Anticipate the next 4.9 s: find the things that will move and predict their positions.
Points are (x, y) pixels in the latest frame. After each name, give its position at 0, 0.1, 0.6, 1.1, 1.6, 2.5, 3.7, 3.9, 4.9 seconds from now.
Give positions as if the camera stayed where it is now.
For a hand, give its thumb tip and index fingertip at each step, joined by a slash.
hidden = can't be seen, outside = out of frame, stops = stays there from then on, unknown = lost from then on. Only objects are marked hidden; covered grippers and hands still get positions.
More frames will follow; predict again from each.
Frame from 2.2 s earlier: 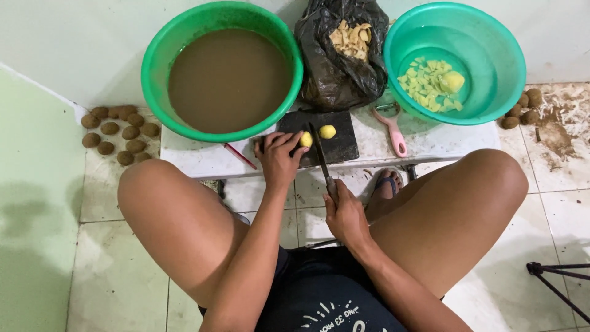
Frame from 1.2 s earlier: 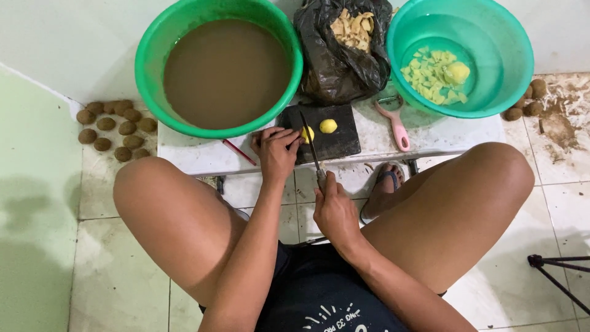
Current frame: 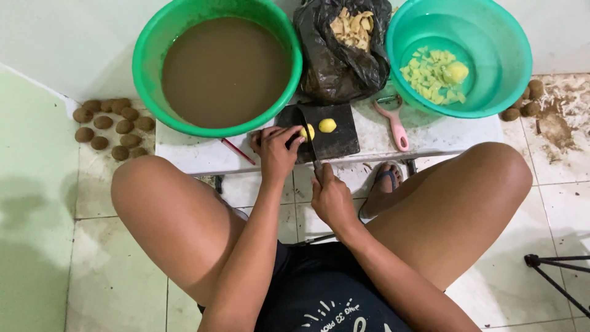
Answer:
kitchen knife: (313, 152) (312, 152) (318, 153) (351, 153) (360, 157) (339, 156) (331, 160) stops
peeled potato half: (307, 133) (307, 133) (306, 134) (306, 127) (296, 114) stops
left hand: (302, 137)/(301, 128) (302, 137)/(300, 127) (307, 144)/(302, 125) (311, 137)/(310, 120) (311, 127)/(304, 106) (316, 140)/(316, 128) (309, 141)/(320, 116) (308, 143)/(321, 117) (316, 140)/(314, 129)
right hand: (315, 180)/(325, 165) (313, 180)/(326, 164) (320, 183)/(330, 166) (349, 182)/(360, 169) (358, 188)/(368, 175) (341, 191)/(351, 174) (334, 193)/(346, 175) (333, 191)/(344, 175) (333, 189)/(342, 173)

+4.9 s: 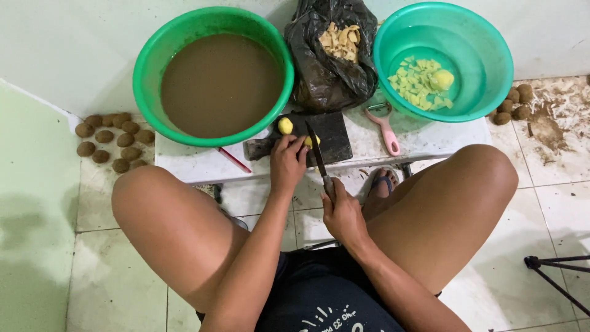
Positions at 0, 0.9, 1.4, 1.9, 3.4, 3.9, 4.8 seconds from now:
kitchen knife: (321, 164) (336, 164) (326, 163) (322, 163) (320, 160) (331, 157) (333, 164)
peeled potato half: (312, 141) (312, 140) (310, 140) (312, 142) (314, 140) (312, 139) (305, 124)
left hand: (307, 148)/(305, 137) (316, 148)/(311, 125) (312, 146)/(307, 132) (307, 146)/(306, 138) (309, 145)/(308, 134) (315, 148)/(307, 129) (304, 133)/(300, 123)
right hand: (325, 194)/(333, 178) (338, 194)/(347, 181) (327, 196)/(338, 179) (326, 197)/(334, 178) (321, 189)/(333, 173) (330, 190)/(340, 172) (334, 193)/(341, 178)

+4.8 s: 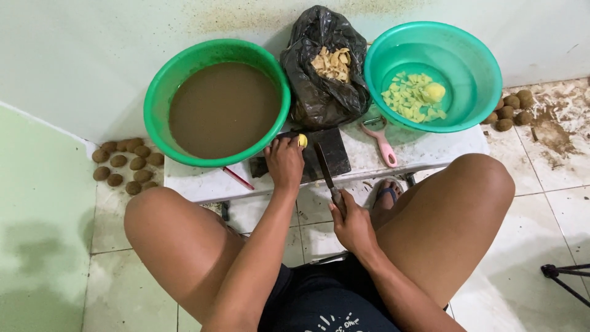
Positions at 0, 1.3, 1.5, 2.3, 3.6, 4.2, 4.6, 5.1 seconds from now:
left hand: (301, 148)/(297, 140) (304, 166)/(302, 161) (305, 166)/(303, 158) (310, 165)/(310, 163) stops
right hand: (330, 207)/(338, 192) (332, 207)/(340, 192) (331, 208)/(339, 193) (327, 210)/(336, 195) (325, 217)/(335, 200) (325, 215)/(334, 200) (332, 225)/(341, 207) (331, 224)/(340, 205)

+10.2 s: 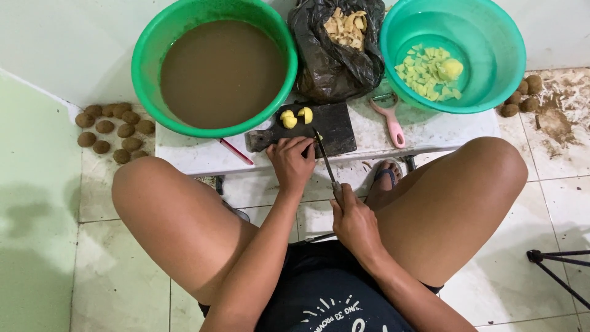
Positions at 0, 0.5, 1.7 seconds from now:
right hand: (333, 203)/(342, 186) (335, 204)/(344, 189) (341, 214)/(350, 193)

